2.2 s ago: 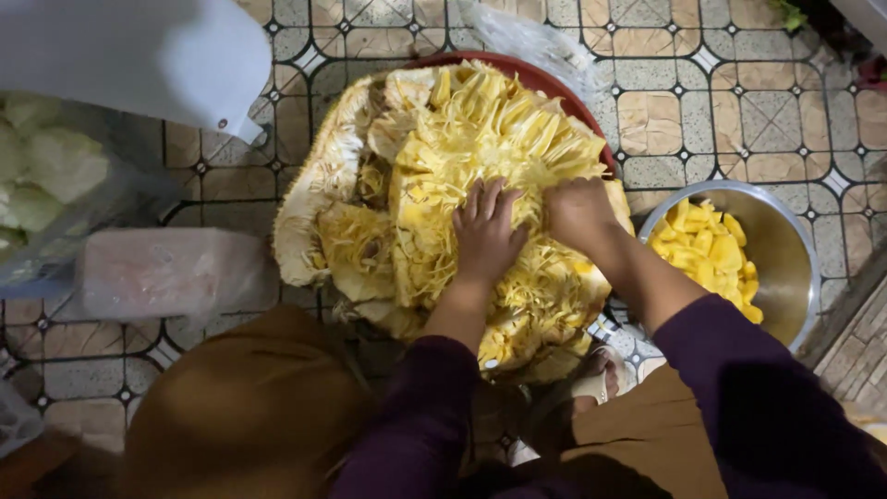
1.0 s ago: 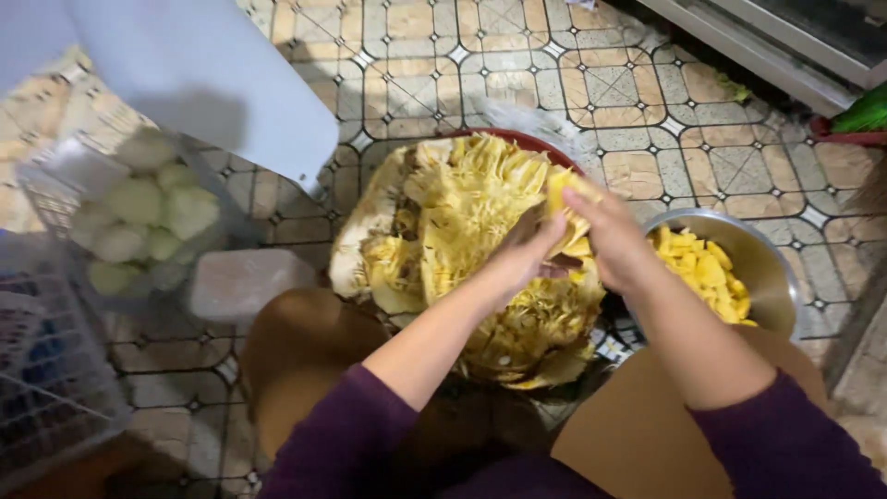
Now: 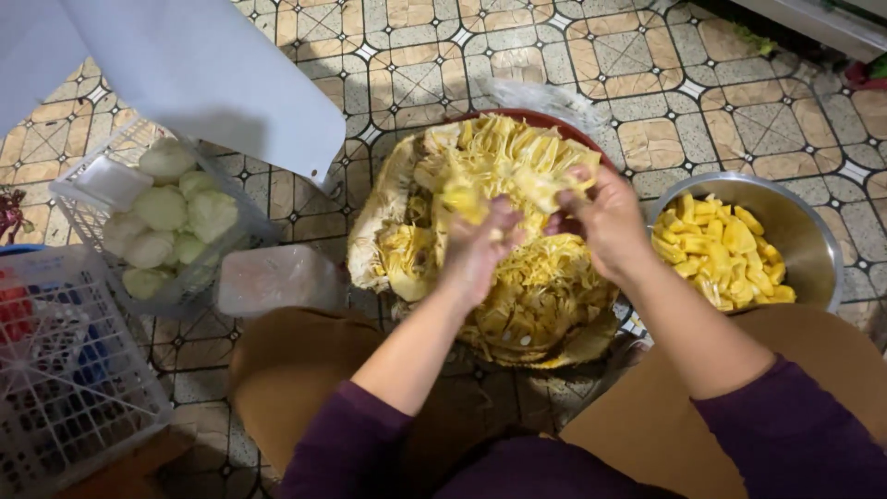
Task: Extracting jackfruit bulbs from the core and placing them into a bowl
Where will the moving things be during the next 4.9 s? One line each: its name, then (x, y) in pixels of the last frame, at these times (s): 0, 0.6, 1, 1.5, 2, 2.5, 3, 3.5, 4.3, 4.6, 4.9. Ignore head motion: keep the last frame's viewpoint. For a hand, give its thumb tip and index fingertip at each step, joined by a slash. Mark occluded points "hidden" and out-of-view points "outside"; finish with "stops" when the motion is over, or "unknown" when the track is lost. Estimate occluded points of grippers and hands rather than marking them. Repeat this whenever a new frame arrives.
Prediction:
yellow jackfruit bulb: (464, 202) (476, 211) (490, 213) (464, 216) (475, 217) (477, 220) (484, 224) (479, 216) (487, 219) (489, 221) (505, 228)
yellow jackfruit bulb: (534, 191) (517, 209) (524, 226) (500, 216) (513, 223) (518, 236) (524, 224) (542, 228) (533, 224) (533, 228) (546, 220)
left hand: (503, 202)/(489, 192) (513, 220)/(494, 206) (521, 224)/(513, 216) (502, 206)/(489, 210) (521, 212)/(516, 220) (524, 214)/(528, 218) (508, 222)/(505, 218) (519, 222)/(518, 232) (524, 232)/(520, 240) (526, 231)/(519, 234) (537, 219)/(521, 237)
right hand: (565, 187)/(572, 173) (555, 198)/(548, 202) (605, 164)/(594, 164) (514, 229)/(521, 220) (539, 213)/(538, 219) (579, 179)/(575, 169) (518, 242)/(521, 236) (545, 228)/(533, 225) (538, 233)/(535, 230) (540, 235)/(536, 225) (543, 233)/(544, 222)

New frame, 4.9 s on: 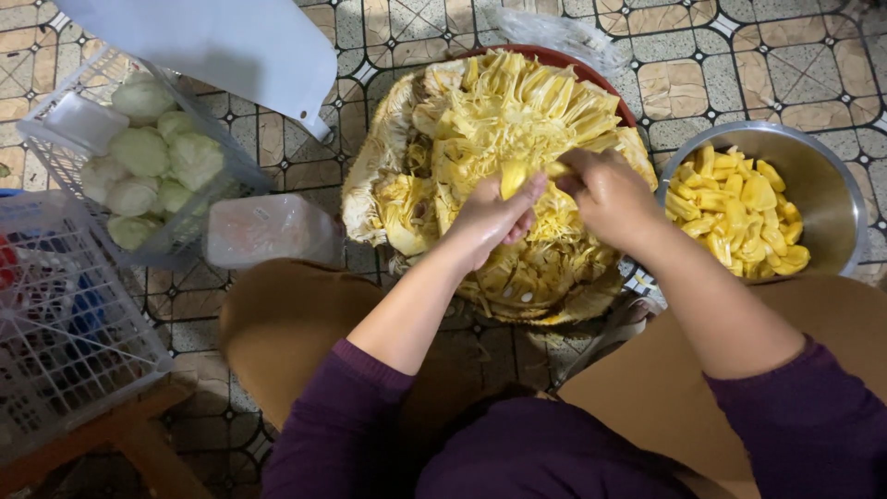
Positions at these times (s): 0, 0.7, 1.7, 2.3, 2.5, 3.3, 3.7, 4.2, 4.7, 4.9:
yellow jackfruit bulb: (511, 179) (503, 162) (541, 165) (537, 185) (536, 193) (513, 186) (529, 190) (524, 192) (497, 171) (495, 169)
yellow jackfruit bulb: (557, 171) (620, 165) hidden hidden hidden hidden hidden hidden hidden hidden
left hand: (549, 168)/(528, 189) (535, 166)/(504, 158) (562, 159)/(557, 169) (545, 158)/(548, 183) (547, 157)/(546, 181) (501, 146)/(530, 156) (521, 148)/(534, 170) (500, 146)/(528, 169) (480, 131)/(488, 129) (482, 130)/(495, 116)
right hand: (553, 186)/(555, 173) (621, 155)/(601, 160) (572, 155)/(565, 170) (548, 170)/(556, 180) (553, 170)/(555, 181) (544, 170)/(537, 155) (545, 175)/(541, 171) (537, 179)/(536, 172) (602, 131)/(601, 126) (598, 121)/(591, 123)

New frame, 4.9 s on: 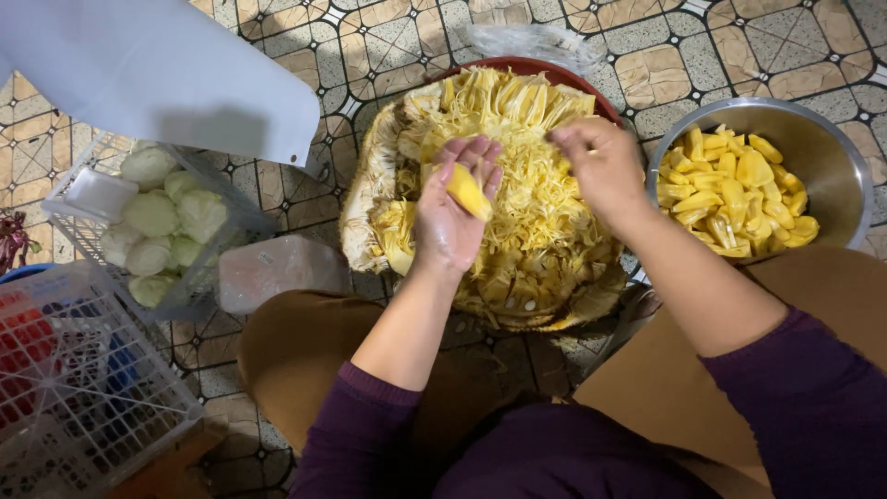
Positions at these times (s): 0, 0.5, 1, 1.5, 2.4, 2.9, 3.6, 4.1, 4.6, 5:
yellow jackfruit bulb: (467, 191) (465, 190) (479, 200) (613, 160) hidden hidden hidden hidden hidden hidden
yellow jackfruit bulb: hidden hidden hidden hidden hidden (612, 138) (588, 120) (533, 197) (483, 191) (516, 204)
left hand: (449, 157)/(459, 142) (440, 160)/(454, 153) (448, 181)/(458, 182) (507, 181)/(511, 168) (455, 179)/(458, 172) (469, 183)/(475, 178) (503, 190)/(516, 195) (536, 219)/(529, 200) (491, 184)/(508, 190) (521, 220)/(519, 203)
right hand: (561, 130)/(556, 132) (513, 197)/(516, 199) (510, 213)/(501, 184) (624, 185)/(606, 161) (547, 154)/(559, 157) (611, 140)/(612, 136) (584, 139)/(581, 141) (542, 195)/(551, 172) (573, 155)/(567, 165) (530, 195)/(538, 192)

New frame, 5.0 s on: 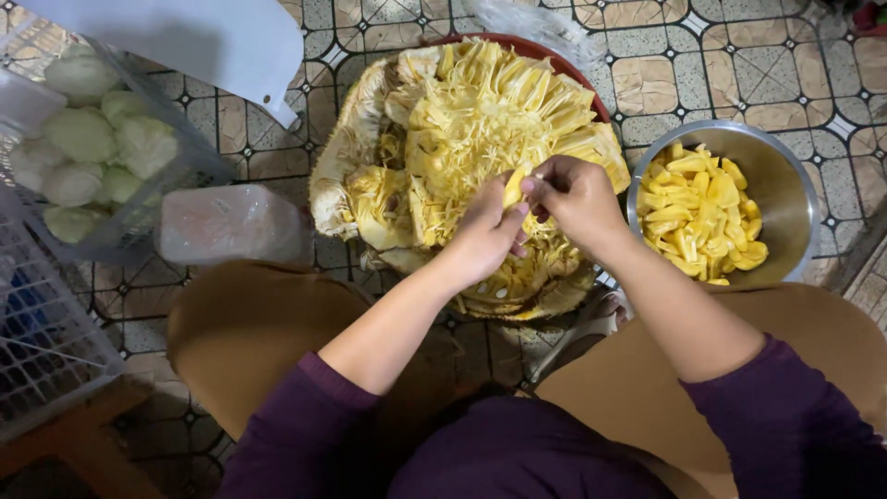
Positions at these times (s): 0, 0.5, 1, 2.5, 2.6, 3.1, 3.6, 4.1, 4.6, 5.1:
yellow jackfruit bulb: (514, 187) (499, 183) (486, 181) (525, 181) (522, 182) (511, 187) hidden hidden hidden hidden
left hand: (521, 204)/(518, 186) (497, 180)/(512, 181) (473, 166)/(484, 165) (518, 179)/(520, 192) (488, 153)/(493, 167) (508, 201)/(504, 182) (415, 166)/(403, 169) (415, 180)/(398, 183) stops
right hand: (528, 180)/(535, 179) (567, 162)/(570, 160) (597, 132)/(597, 136) (547, 168)/(537, 189) (569, 142)/(565, 168) (506, 181)/(502, 176) (644, 180)/(661, 147) (581, 150)/(576, 132) (551, 134)/(561, 119) (528, 121)/(549, 116)

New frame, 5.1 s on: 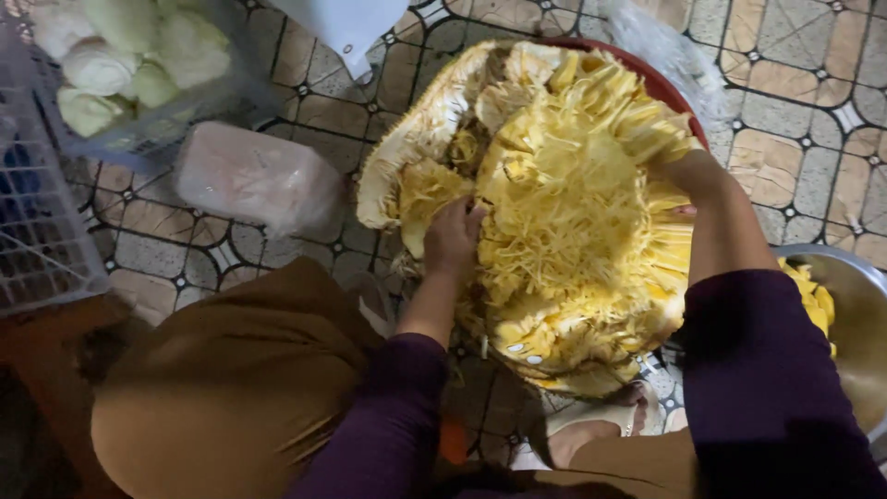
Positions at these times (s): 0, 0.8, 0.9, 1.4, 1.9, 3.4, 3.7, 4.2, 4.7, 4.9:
yellow jackfruit bulb: hidden hidden hidden (682, 210) (652, 276) (644, 291) (620, 271) (611, 267) stops
left hand: (485, 210)/(469, 198) (490, 211)/(473, 198) (490, 211)/(473, 198) (490, 203)/(473, 193) (687, 316)/(654, 279) (665, 298)/(647, 279) (670, 292)/(616, 262) (635, 269)/(615, 267) (667, 288)/(622, 297) (654, 310)/(620, 304)
right hand: (638, 179)/(661, 178) (644, 208)/(662, 198) (633, 214)/(654, 192) (680, 224)/(680, 201) (685, 269)/(707, 260) (716, 285)/(699, 240) (650, 292)/(654, 273) (649, 283)/(657, 265) (646, 261)/(652, 252) (636, 278)/(652, 266)

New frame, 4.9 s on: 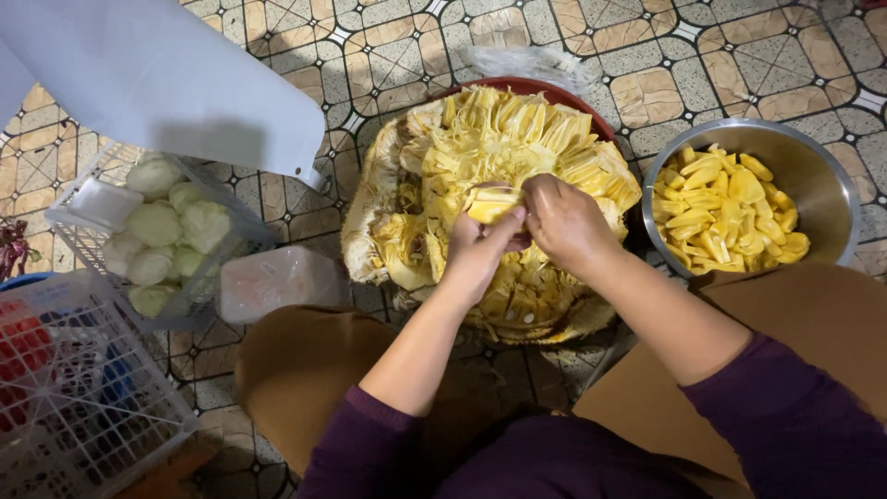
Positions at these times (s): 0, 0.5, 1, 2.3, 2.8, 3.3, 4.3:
yellow jackfruit bulb: (491, 208) (501, 220) (510, 222) (516, 238) (426, 202) (504, 206) (503, 221)
yellow jackfruit bulb: hidden (484, 201) (507, 198) (499, 213) (391, 191) (492, 182) (644, 156)
left hand: (514, 214)/(506, 227) (508, 209)/(507, 197) (513, 201)/(502, 196) (523, 218)/(504, 213) (399, 175)/(405, 177) (505, 191)/(504, 206) (490, 193)/(516, 198)
right hand: (522, 209)/(530, 196) (595, 142)/(587, 149) (516, 204)/(515, 190) (524, 206)/(521, 214) (581, 149)/(572, 158) (536, 181)/(535, 192) (619, 173)/(640, 142)

